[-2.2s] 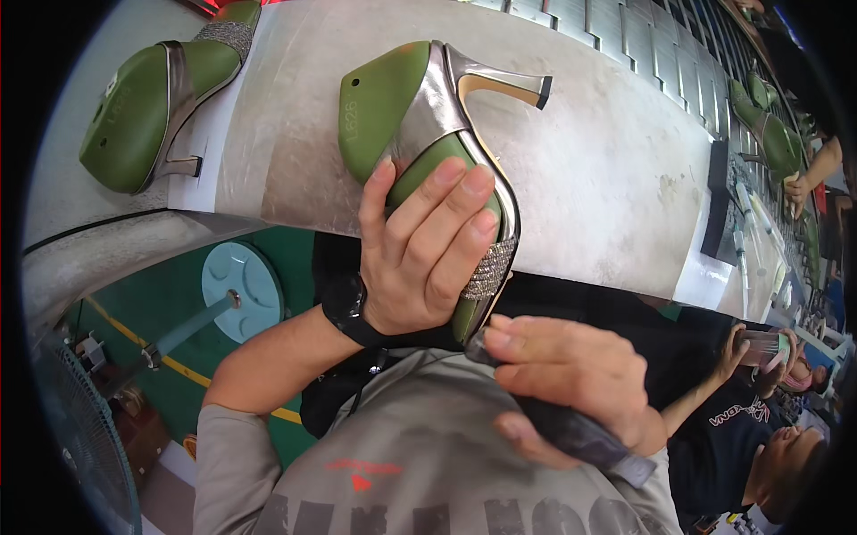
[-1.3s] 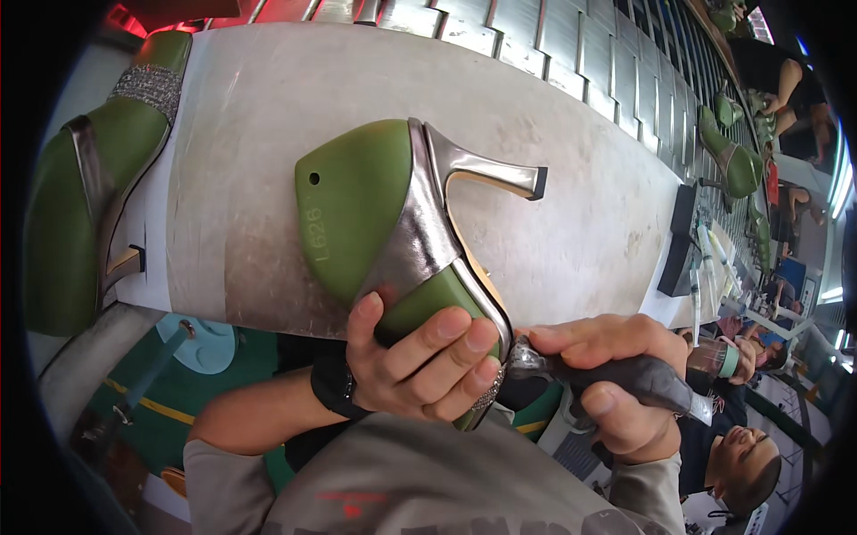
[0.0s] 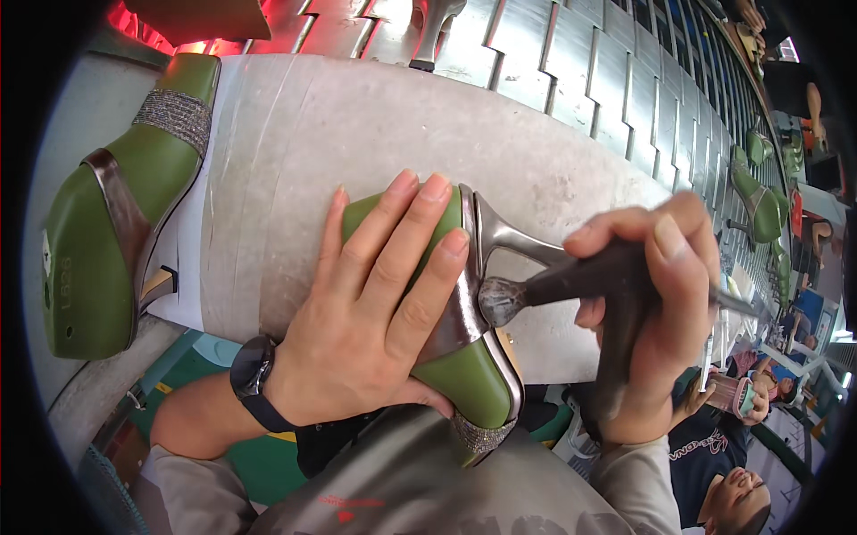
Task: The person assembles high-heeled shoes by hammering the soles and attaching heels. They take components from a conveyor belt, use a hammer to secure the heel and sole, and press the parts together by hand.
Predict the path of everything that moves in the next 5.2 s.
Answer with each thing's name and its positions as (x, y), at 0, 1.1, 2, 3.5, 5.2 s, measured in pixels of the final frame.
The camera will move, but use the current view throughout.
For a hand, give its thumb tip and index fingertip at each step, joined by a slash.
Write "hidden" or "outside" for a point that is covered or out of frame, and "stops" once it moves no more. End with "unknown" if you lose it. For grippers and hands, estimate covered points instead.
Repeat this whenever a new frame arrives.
silver high-heeled shoe on green last: (455, 321) (439, 319) (765, 176) (716, 154) (716, 154)
silver high-heeled shoe on green last: (118, 221) (118, 221) (118, 221) (520, 313) (533, 335)
dark cobbler's hammer: (609, 284) (608, 334) (668, 370) (609, 338) (560, 428)
left hand: (457, 398)/(470, 220) (422, 375)/(445, 206) (671, 379)/(684, 242) (526, 309)/(539, 255) (521, 332)/(544, 282)
right hand: (672, 210)/(633, 234) (616, 210)/(604, 240) (704, 241)/(748, 203) (612, 313)/(632, 278) (527, 414)/(557, 390)

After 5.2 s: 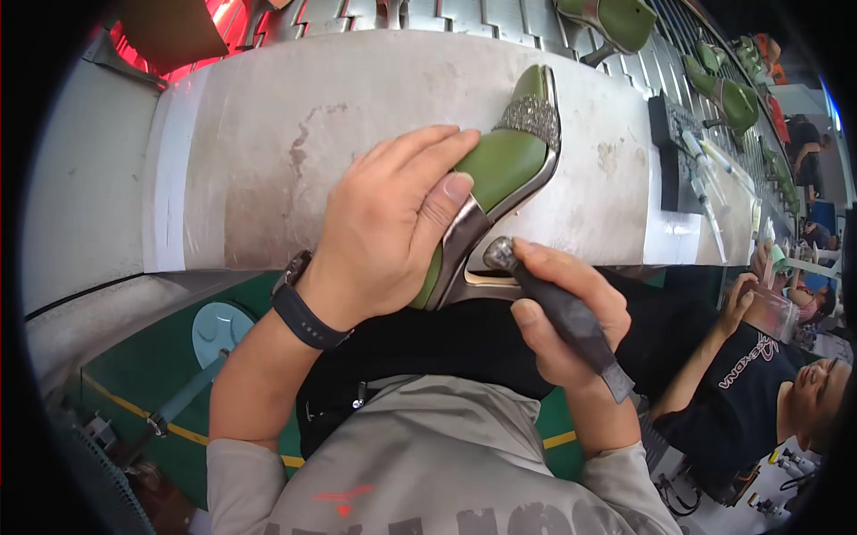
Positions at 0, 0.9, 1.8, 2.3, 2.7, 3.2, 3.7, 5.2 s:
silver high-heeled shoe on green last: (482, 194) (460, 188) (447, 223) (453, 229) (460, 233) (458, 240) (442, 222) (599, 6)
dark cobbler's hammer: (562, 314) (585, 253) (603, 295) (608, 252) (605, 255) (600, 245) (613, 219) (612, 179)
left hand: (456, 177)/(467, 134) (477, 172)/(462, 124) (495, 322)/(476, 296) (481, 319)/(486, 320) (485, 326)/(491, 325) (485, 329)/(489, 326) (493, 321)/(482, 298) (377, 169)/(377, 152)
right hand: (515, 299)/(532, 251) (530, 259)/(528, 225) (636, 286)/(610, 262) (603, 197)/(582, 188) (619, 207)/(594, 200) (607, 207)/(592, 190) (571, 188)/(566, 193) (573, 7)/outside

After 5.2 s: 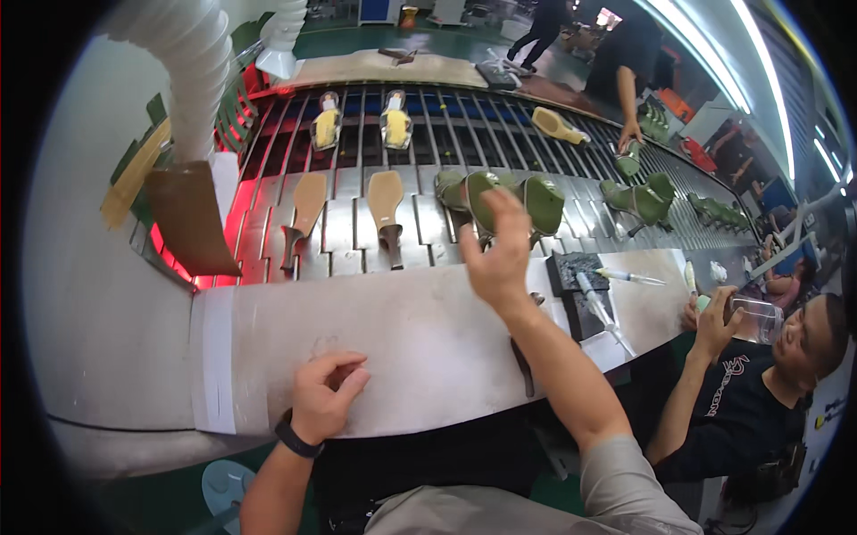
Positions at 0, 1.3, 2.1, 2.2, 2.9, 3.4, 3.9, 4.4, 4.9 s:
soleless silver upper on green last: (395, 123) (378, 109) (348, 348) (348, 348) (348, 348) (348, 348) (333, 352) (280, 363) (379, 390)
tan sole with silver heel: (387, 210) (442, 225) (445, 280) (444, 281) (445, 288) (470, 310) (449, 304) (465, 330) (510, 434)
left hand: (366, 372)/(364, 360) (385, 124)/(353, 103) (355, 439)/(340, 395) (466, 517)/(476, 496) outside (295, 462)/(251, 407) (282, 404)/(266, 383) (236, 311)/(255, 276) (359, 348)/(371, 301)
right hand: (472, 220)/(491, 189) (439, 276)/(439, 263) (443, 303)/(441, 293) (447, 308)/(445, 294) (453, 300)/(461, 295) (505, 364)/(518, 330) (464, 304)/(466, 334) (496, 381)/(495, 372) (491, 457)/(475, 446)

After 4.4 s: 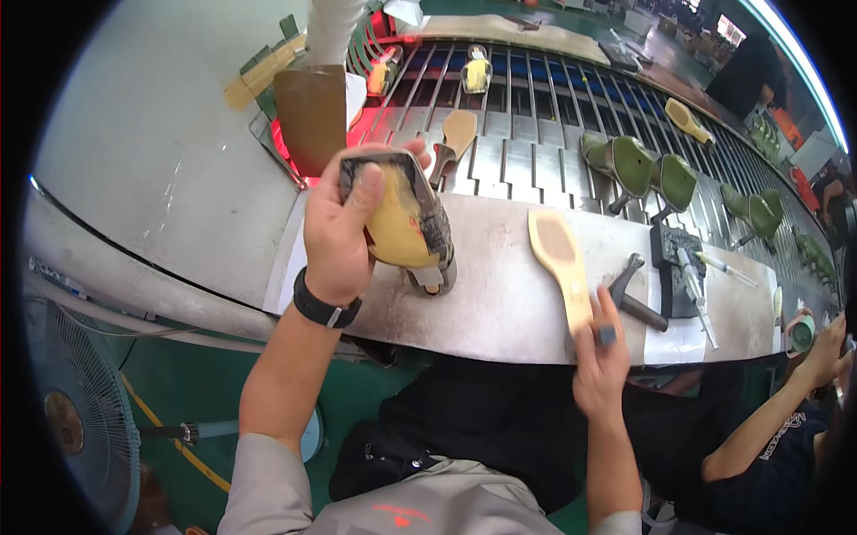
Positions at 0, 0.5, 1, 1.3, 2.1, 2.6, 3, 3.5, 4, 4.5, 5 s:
soleless silver upper on green last: (399, 221) (487, 276) (493, 293) (462, 325) (471, 376) (465, 387) (462, 385) (455, 386) (444, 386) (446, 378) (394, 365)
tan sole with silver heel: (568, 274) (587, 381) (523, 371) (521, 369) (528, 452) (528, 453) (550, 446) (543, 449) (541, 448) (545, 440) (555, 269)
left hand: (374, 160)/(398, 143) (489, 207)/(507, 176) (457, 332)/(520, 262) (489, 402)/(524, 283) (401, 432)/(519, 348) (409, 387)/(502, 382) (427, 426)/(502, 380) (405, 426)/(495, 377) (392, 420)/(483, 376) (406, 406)/(484, 356) (392, 384)/(401, 335)
right hand: (585, 330)/(587, 322) (562, 398)/(551, 383) (513, 386)/(484, 387) (512, 392)/(483, 391) (496, 454)/(483, 438) (497, 464)/(478, 441) (528, 455)/(488, 433) (529, 456)/(482, 436) (518, 456)/(474, 438) (519, 452)/(481, 417) (552, 240)/(536, 244)

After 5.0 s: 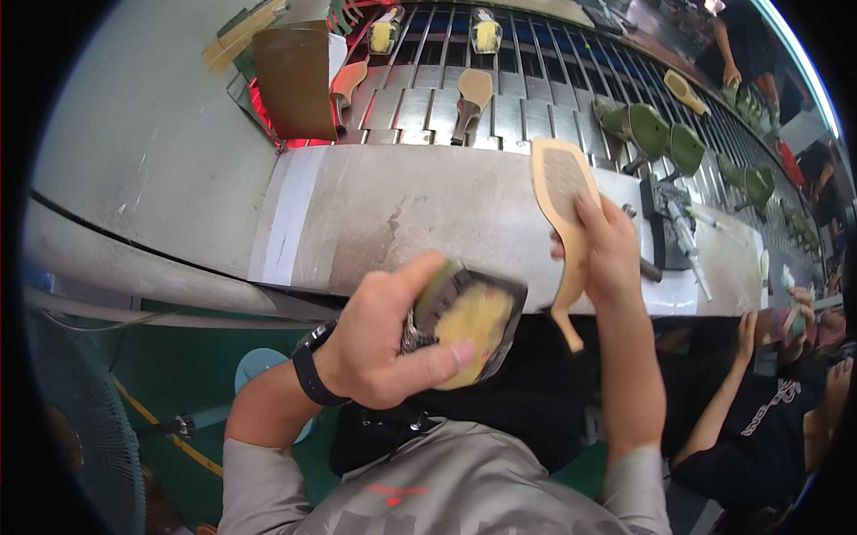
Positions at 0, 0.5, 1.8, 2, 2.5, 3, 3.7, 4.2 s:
soleless silver upper on green last: (465, 325) (517, 431) (532, 433) (535, 432) (531, 432) (532, 411) (544, 382) (504, 213)
tan sole with silver heel: (568, 221) (584, 237) (584, 237) (584, 237) (584, 237) (584, 237) (584, 237) (577, 212)
left hand: (469, 345)/(465, 293) (504, 452)/(508, 426) (520, 453)/(523, 426) (518, 456)/(522, 428) (513, 453)/(527, 425) (521, 435)/(532, 404) (531, 403)/(551, 368) (499, 209)/(486, 165)
right hand: (580, 193)/(560, 197) (551, 423)/(539, 410) (560, 427)/(553, 417) (567, 425)/(558, 412) (564, 424)/(553, 411) (559, 411)/(558, 389) (565, 377)/(578, 351) (599, 233)/(585, 253)

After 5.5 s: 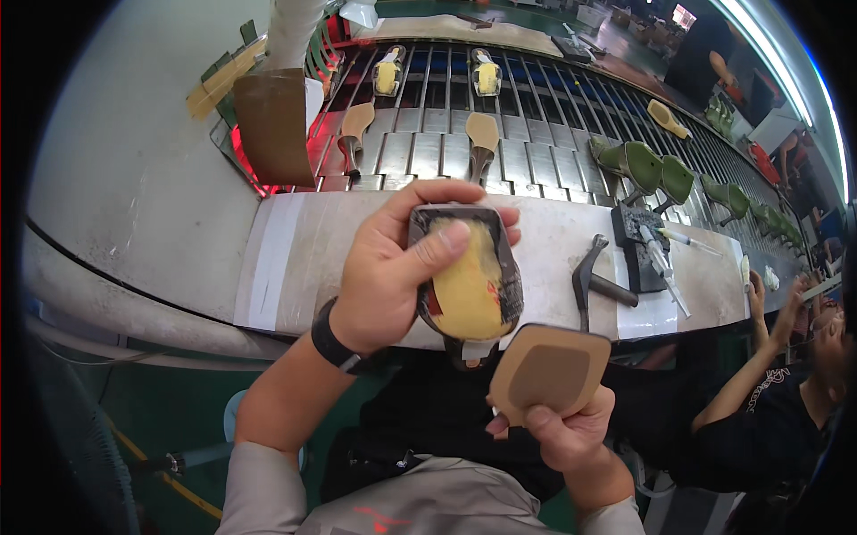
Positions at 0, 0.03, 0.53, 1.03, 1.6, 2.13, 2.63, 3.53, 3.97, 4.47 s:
soleless silver upper on green last: (466, 278) (469, 286) (429, 312) (433, 321) (461, 301) (463, 279) (414, 339) (419, 288) (423, 285) (433, 280)
tan sole with silver heel: (546, 379) (536, 382) (503, 367) (502, 370) (547, 286) (541, 313) (465, 412) (387, 349) (426, 347) (435, 342)
left hand: (458, 224)/(473, 184) (467, 237)/(483, 197) (464, 362)/(499, 271) (480, 375)/(505, 284) (469, 185)/(526, 170) (481, 277)/(515, 198) (393, 361)/(434, 335) (360, 341)/(356, 315) (383, 335)/(393, 313) (404, 333)/(406, 314)
right hand: (534, 399)/(516, 388) (526, 399)/(506, 396) (495, 385)/(464, 387) (495, 387)/(463, 393) (550, 274)/(505, 284) (541, 306)/(504, 314) (435, 420)/(432, 429) (404, 365)/(431, 360) (450, 346)/(461, 333) (447, 343)/(464, 332)

